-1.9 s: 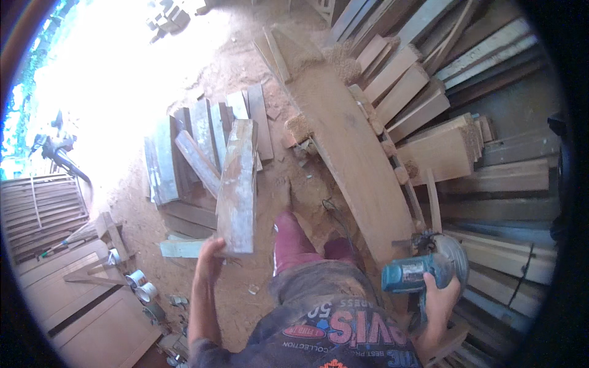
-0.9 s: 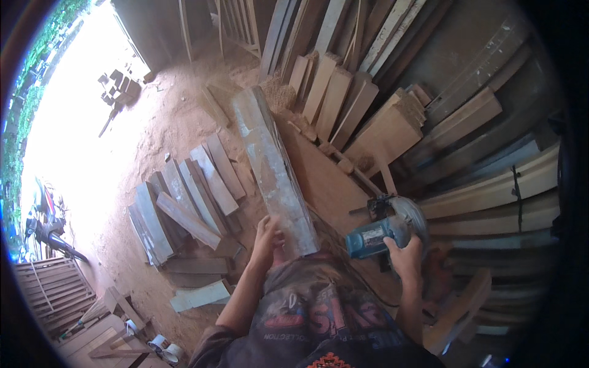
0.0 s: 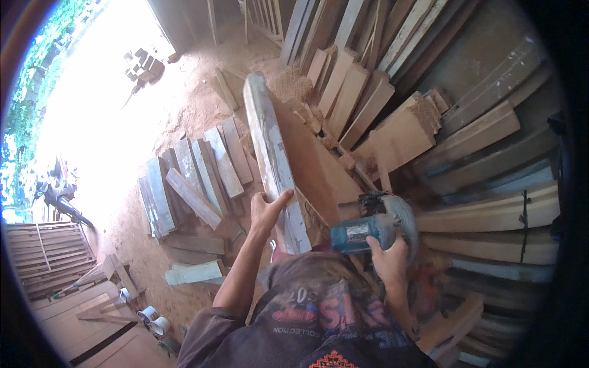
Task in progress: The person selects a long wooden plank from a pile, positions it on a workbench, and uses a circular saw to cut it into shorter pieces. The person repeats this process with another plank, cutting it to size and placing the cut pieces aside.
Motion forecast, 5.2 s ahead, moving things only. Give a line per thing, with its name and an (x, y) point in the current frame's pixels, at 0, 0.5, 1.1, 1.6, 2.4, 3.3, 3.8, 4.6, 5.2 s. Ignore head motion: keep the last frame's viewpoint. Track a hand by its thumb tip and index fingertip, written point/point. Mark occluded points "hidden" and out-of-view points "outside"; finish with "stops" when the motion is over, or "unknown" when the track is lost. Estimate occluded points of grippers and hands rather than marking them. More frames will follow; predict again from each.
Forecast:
weathered grey-painted wooden plank: (274, 161) (269, 162) (271, 163) (277, 157) (298, 154) (295, 149) (294, 140) (301, 142) (299, 139)
teal circular saw with wooden guide: (377, 229) (374, 226) (377, 224) (377, 224) (390, 223) (412, 244) (414, 246) (393, 238) (382, 235)
left hand: (288, 193)/(273, 198) (259, 190)/(280, 183) (249, 191)/(275, 180) (272, 188)/(274, 185) (293, 198)/(296, 201) (307, 220)/(338, 204) (323, 199)/(352, 178) (329, 197)/(330, 171) (350, 220)/(331, 203)
right hand: (370, 238)/(383, 228) (369, 238)/(381, 225) (376, 235)/(386, 227) (370, 236)/(379, 230) (394, 234)/(398, 227) (415, 254)/(420, 248) (415, 257)/(420, 248) (389, 257)/(394, 246) (383, 260)/(390, 252)

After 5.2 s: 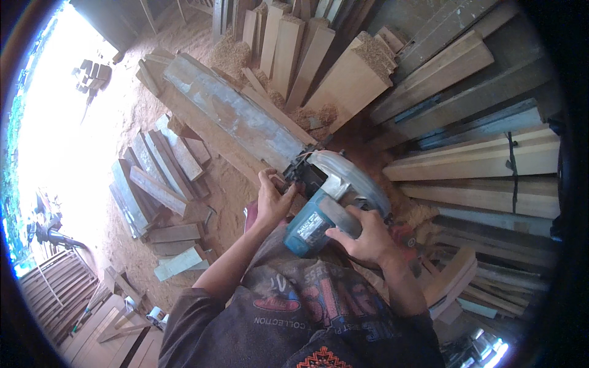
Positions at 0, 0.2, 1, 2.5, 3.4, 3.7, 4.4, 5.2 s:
teal circular saw with wooden guide: (331, 201) (331, 199) (321, 191) (311, 181) (307, 177) (306, 176) stops
left hand: (296, 186)/(273, 171) (293, 184)/(269, 169) (285, 178)/(253, 158) (276, 168)/(244, 150) (271, 164)/(242, 146) (269, 163)/(241, 146) stops
right hand: (329, 233)/(339, 221) (328, 231)/(339, 220) (323, 223)/(333, 216) (307, 212)/(321, 205) (306, 210)/(317, 202) stops

